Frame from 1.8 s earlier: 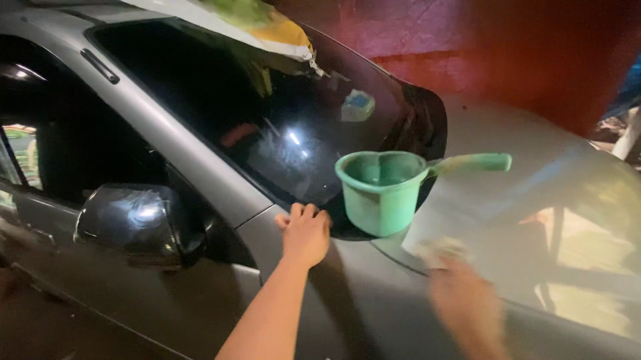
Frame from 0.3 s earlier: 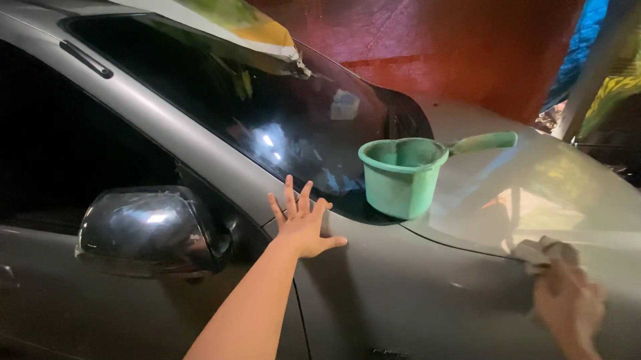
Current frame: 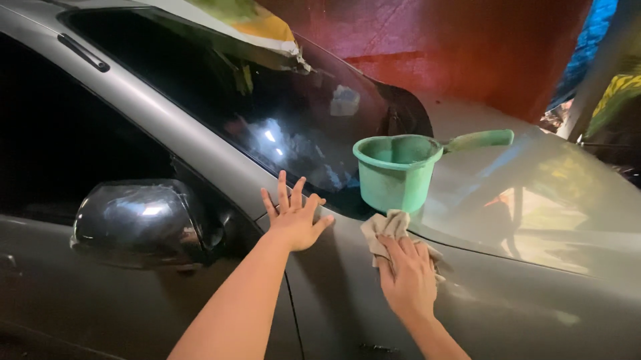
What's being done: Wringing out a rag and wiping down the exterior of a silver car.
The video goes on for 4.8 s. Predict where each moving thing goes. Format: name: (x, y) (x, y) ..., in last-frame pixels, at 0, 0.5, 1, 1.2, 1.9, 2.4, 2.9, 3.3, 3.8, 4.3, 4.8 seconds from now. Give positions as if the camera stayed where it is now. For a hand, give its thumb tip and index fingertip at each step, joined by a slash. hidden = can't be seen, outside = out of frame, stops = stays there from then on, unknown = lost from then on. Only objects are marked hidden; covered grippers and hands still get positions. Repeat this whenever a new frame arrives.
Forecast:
beige cleaning rag: (391, 238) (576, 257) (464, 231) (517, 216) (481, 224) (480, 183) (500, 202) (449, 218) (540, 205) (461, 216) (454, 207)
left hand: (330, 221)/(321, 205) (340, 224)/(328, 207) (337, 209)/(326, 201) (334, 202)/(326, 194) (331, 212)/(329, 198) (330, 213)/(328, 201) (331, 209)/(325, 197) (330, 207)/(324, 199) (364, 215)/(359, 210) (365, 210)/(358, 208) (357, 214)/(342, 197)
right hand: (385, 262)/(388, 239) (598, 277)/(599, 271) (481, 248)/(470, 231) (543, 230)/(530, 217) (509, 244)/(488, 220) (488, 197)/(483, 191) (525, 211)/(518, 201) (476, 240)/(460, 221) (542, 216)/(543, 215) (487, 239)/(480, 230) (463, 234)/(452, 218)

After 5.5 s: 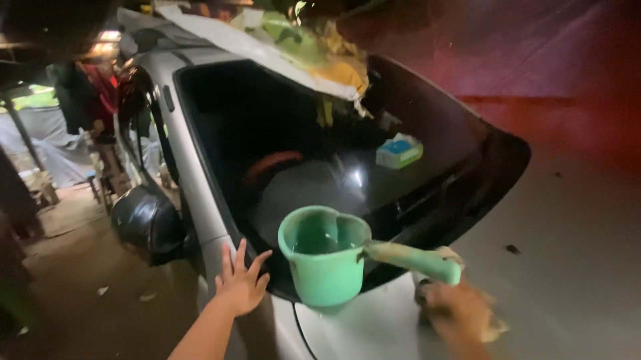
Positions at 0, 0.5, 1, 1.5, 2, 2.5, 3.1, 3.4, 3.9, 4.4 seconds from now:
beige cleaning rag: (446, 285) outside (274, 317) (211, 238) (193, 186) (169, 135) (181, 130) (230, 156) (172, 115) (297, 152)
left hand: (267, 279)/(269, 254) (260, 277)/(261, 254) (233, 246)/(231, 255) (172, 220)/(191, 166) (166, 200)/(154, 147) (145, 135)/(142, 112) (165, 110)/(153, 80) (163, 118)/(156, 74) (163, 115)/(163, 75) (153, 79)/(143, 65)
right hand: (431, 294)/(438, 299) outside (256, 344)/(250, 325) (207, 259)/(188, 227) (181, 193)/(169, 181) (160, 141)/(148, 129) (194, 146)/(175, 130) (230, 170)/(229, 159) (177, 128)/(167, 115) (291, 164)/(300, 165)

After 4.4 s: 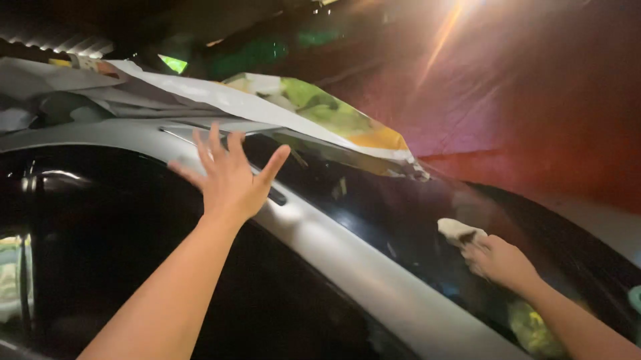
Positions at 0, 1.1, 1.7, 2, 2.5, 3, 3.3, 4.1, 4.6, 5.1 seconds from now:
beige cleaning rag: (461, 234) (368, 200) (421, 186) (358, 159) (371, 166) (322, 170) (392, 178) (370, 182) (339, 165) (381, 170)
left hand: (286, 154)/(237, 134) (364, 202)/(346, 165) (270, 159)/(261, 146) (270, 145)/(263, 147) (285, 161)/(277, 156) (302, 161)/(288, 158) (299, 169)/(286, 162) (299, 169)/(296, 167) (305, 157)/(304, 155) (300, 168)/(294, 179)
right hand: (465, 252)/(469, 252) (370, 216)/(366, 214) (424, 187)/(424, 187) (355, 164)/(353, 162) (382, 173)/(380, 171) (326, 188)/(319, 178) (401, 192)/(401, 187) (390, 198)/(384, 186) (353, 175)/(348, 168) (391, 177)/(391, 172)

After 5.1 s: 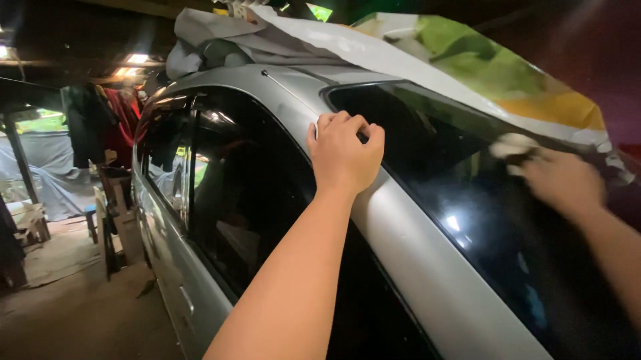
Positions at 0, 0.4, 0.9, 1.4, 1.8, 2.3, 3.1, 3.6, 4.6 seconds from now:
beige cleaning rag: (515, 150) (412, 135) (501, 128) (422, 165) (568, 213) outside (631, 239) (471, 196) (452, 130)
left hand: (376, 128)/(368, 142) (378, 124)/(373, 129) (363, 130)/(371, 115) (365, 138)/(363, 111) (408, 193)/(396, 171) (438, 236)/(399, 178) (385, 174)/(365, 171) (379, 165)/(375, 104) (386, 126)/(367, 125)
right hand: (528, 163)/(533, 155) (428, 158)/(424, 141) (505, 139)/(514, 134) (445, 199)/(429, 168) (567, 241)/(572, 220) outside (640, 259)/outside (493, 237)/(486, 206) (467, 152)/(470, 137)

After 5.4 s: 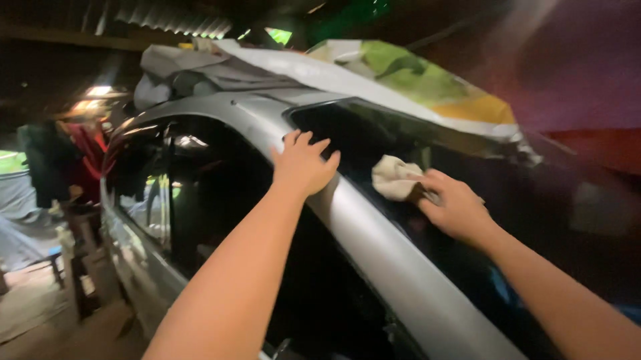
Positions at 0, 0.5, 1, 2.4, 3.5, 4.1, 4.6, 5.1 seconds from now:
beige cleaning rag: (397, 179) (482, 197) (495, 209) (445, 295) (485, 215) (503, 195) (366, 160) (471, 171)
left hand: (336, 157)/(326, 141) (342, 174)/(325, 151) (338, 181)/(333, 161) (348, 203)/(344, 181) (361, 222)/(349, 196) (361, 192)/(358, 187) (380, 165)/(356, 157) (384, 162)/(358, 168)
right hand: (421, 202)/(409, 180) (482, 217)/(488, 208) (501, 235)/(509, 228) (469, 344)/(439, 298) (476, 227)/(484, 217) (501, 205)/(512, 195) (372, 178)/(367, 164) (463, 188)/(469, 175)

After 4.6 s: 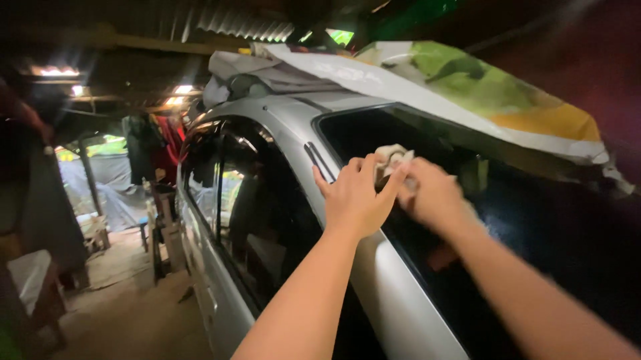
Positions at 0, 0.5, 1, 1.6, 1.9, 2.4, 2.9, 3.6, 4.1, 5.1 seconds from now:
beige cleaning rag: (395, 163) (524, 183) (452, 227) (419, 300) (332, 212) (304, 153) (307, 208) (294, 217) outside (336, 314)
left hand: (400, 170)/(379, 159) (404, 166)/(381, 171) (362, 165)/(333, 154) (310, 188)/(296, 148) (300, 212)/(278, 132) (300, 207)/(273, 136) (300, 204)/(262, 135) (298, 214)/(277, 160) outside/(295, 245) (275, 287)/(270, 219)
right hand: (398, 182)/(396, 167) (511, 201)/(521, 187) (463, 261)/(460, 234) (435, 336)/(411, 309) (328, 234)/(311, 207) (286, 158)/(279, 147) (317, 242)/(294, 214) (303, 238)/(276, 220) outside (302, 316)/(271, 289)

